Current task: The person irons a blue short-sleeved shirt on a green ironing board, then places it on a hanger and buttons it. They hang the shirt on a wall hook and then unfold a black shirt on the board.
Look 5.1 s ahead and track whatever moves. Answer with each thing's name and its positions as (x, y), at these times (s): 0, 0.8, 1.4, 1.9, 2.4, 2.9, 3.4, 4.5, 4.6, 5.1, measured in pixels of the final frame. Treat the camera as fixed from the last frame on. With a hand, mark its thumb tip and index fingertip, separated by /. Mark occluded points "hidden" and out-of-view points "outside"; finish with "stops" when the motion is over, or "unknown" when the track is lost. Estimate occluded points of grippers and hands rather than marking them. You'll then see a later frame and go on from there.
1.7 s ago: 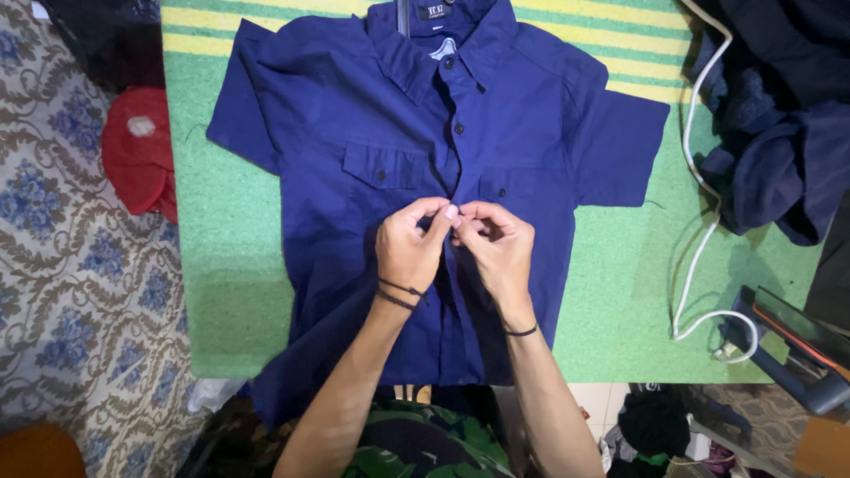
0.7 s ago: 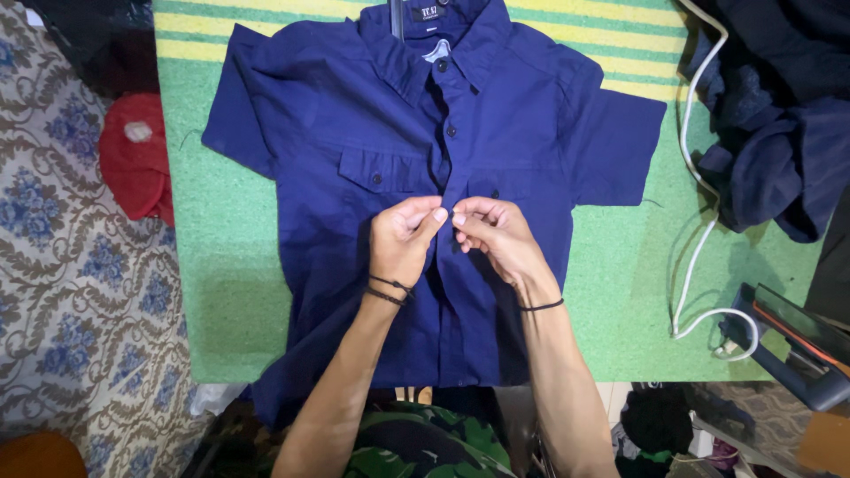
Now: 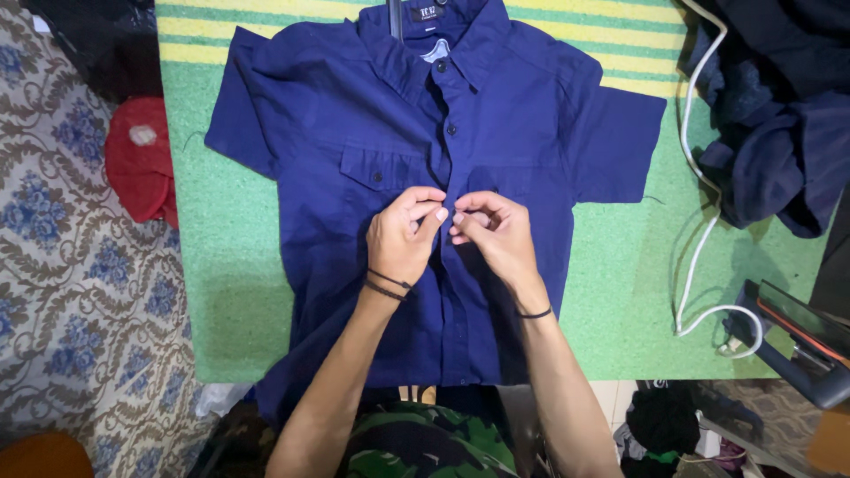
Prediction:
blue short-sleeved shirt: (433, 189) (435, 188) (433, 195) (427, 203) (441, 207) (451, 214) stops
left hand: (443, 208)/(438, 197) (442, 206)/(428, 200) (411, 218)/(403, 212) (407, 263)/(402, 252) (434, 284)/(431, 281) (455, 292)/(452, 283) (462, 289)/(461, 281) stops
right hand: (459, 216)/(457, 206) (460, 215)/(455, 217) (468, 222)/(465, 215) (445, 264)/(445, 260) (461, 282)/(459, 280) (471, 292)/(468, 287) (472, 293)/(472, 286) (468, 290)/(467, 282) (470, 288)/(468, 282) (473, 283)/(467, 281)

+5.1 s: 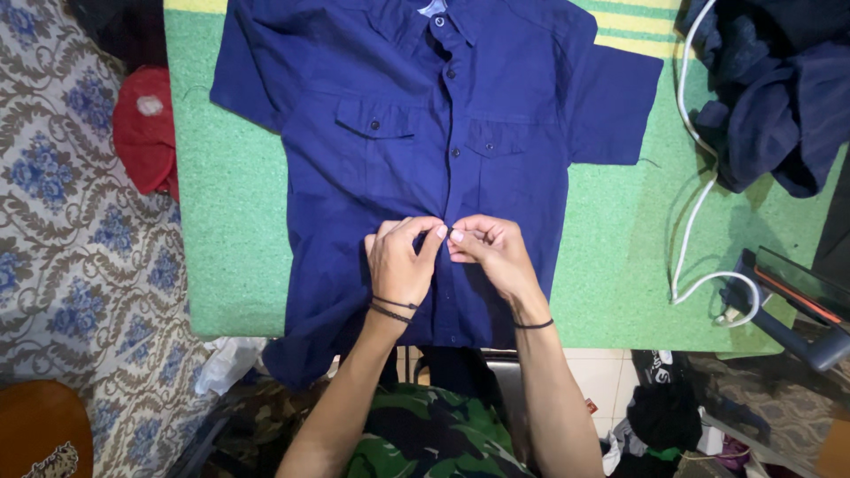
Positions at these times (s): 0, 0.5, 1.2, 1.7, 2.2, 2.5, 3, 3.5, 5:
blue short-sleeved shirt: (437, 150) (438, 154) (435, 165) (439, 164) (439, 189) (448, 206) (447, 223) stops
left hand: (443, 228)/(440, 229) (421, 255)/(425, 240) (413, 285)/(411, 273) (424, 295)/(419, 292) (446, 303)/(440, 293) (456, 304)/(453, 293) (457, 308)/(456, 299) (456, 306)/(452, 298) (458, 316)/(457, 313)
right hand: (456, 234)/(451, 232) (465, 248)/(468, 232) (458, 280)/(463, 279) (463, 279)/(460, 285) (468, 294)/(461, 293) (478, 304)/(472, 302) (479, 309)/(475, 306) (472, 312)/(473, 309) (471, 315)/(468, 315)

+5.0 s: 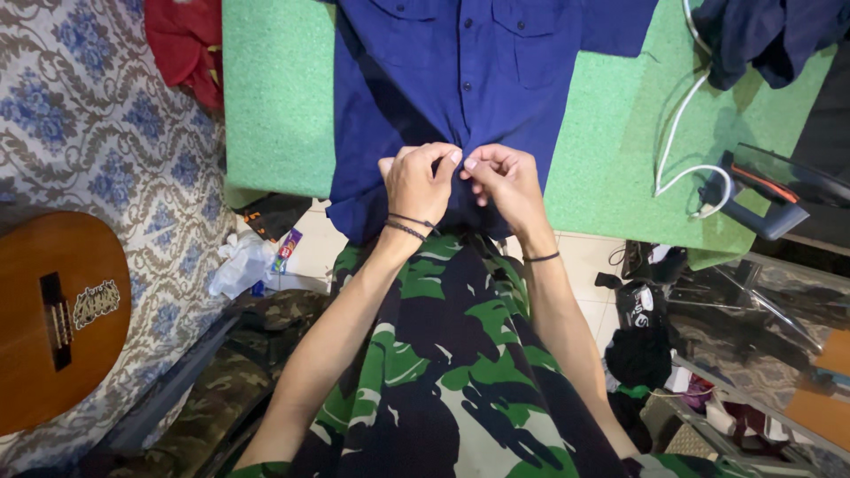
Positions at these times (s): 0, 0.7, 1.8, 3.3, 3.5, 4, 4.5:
left hand: (457, 152)/(456, 155) (458, 158)/(454, 162) (429, 188)/(429, 170) (438, 201)/(435, 198) stops
right hand: (469, 160)/(465, 164) (468, 162)/(472, 170) (452, 195)/(456, 197) (447, 206)/(448, 201) stops

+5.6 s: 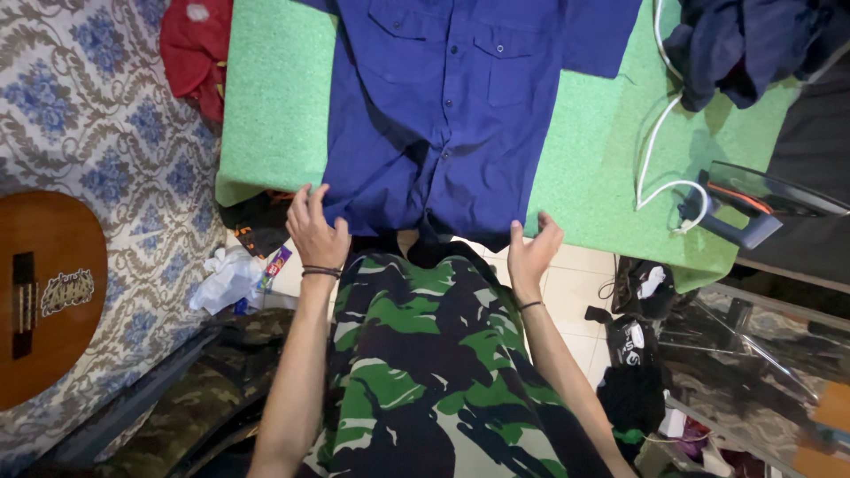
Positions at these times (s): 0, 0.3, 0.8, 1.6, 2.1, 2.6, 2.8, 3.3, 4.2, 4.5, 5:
blue short-sleeved shirt: (445, 69) (444, 69) (440, 74) (444, 69) (431, 61) (431, 61) (426, 54) (417, 34) (407, 34) (412, 34) (422, 34)
left hand: (339, 219)/(328, 188) (337, 225)/(331, 210) (299, 247)/(295, 242) (303, 177)/(301, 176) (250, 61)/(238, 40) outside outside outside outside outside outside
right hand: (516, 222)/(541, 212) (509, 226)/(517, 228) (533, 227)/(535, 232) (542, 241)/(535, 251) (548, 171)/(557, 169) outside outside outside outside outside (634, 27)/(645, 36)

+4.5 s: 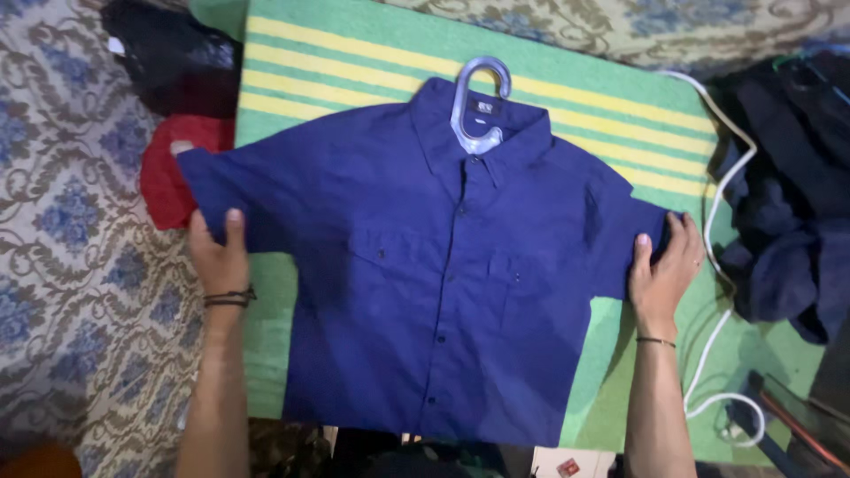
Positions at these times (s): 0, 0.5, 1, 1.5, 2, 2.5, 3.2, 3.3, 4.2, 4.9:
blue short-sleeved shirt: (445, 272) (458, 273) (485, 285) stops
left hand: (235, 212)/(224, 205) (232, 221)/(231, 223) (381, 232)/(373, 204) (373, 163)/(360, 115) (499, 337)/(501, 297) (352, 368)/(311, 344) (437, 418)/(420, 382) (476, 420)/(471, 383) (328, 418)/(286, 410) (409, 149)/(405, 102)
right hand: (641, 235)/(675, 218) (702, 262)/(714, 269) (563, 243)/(595, 216) (605, 209)/(648, 184) (490, 331)/(509, 295) (601, 409)/(642, 402) (530, 428)/(562, 408) (485, 412)/(506, 384) (568, 443)/(607, 435) (593, 176)/(603, 154)

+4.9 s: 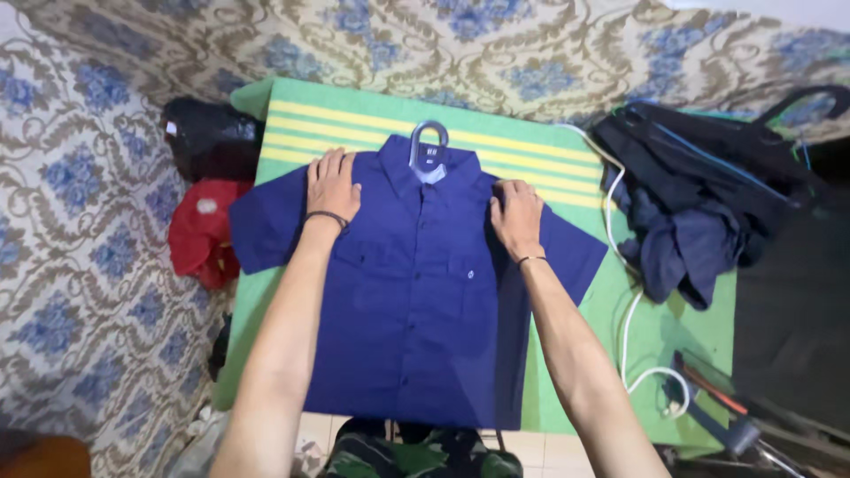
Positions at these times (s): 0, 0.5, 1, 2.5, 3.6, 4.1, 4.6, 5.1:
black plastic hanger: (424, 162) (414, 159) (430, 126) hidden hidden hidden hidden hidden
left hand: (358, 185)/(352, 150) (364, 170)/(363, 137) (369, 152)/(368, 126) unknown
right hand: (494, 198)/(498, 181) (423, 125)/(431, 116) (445, 79)/(448, 75) unknown

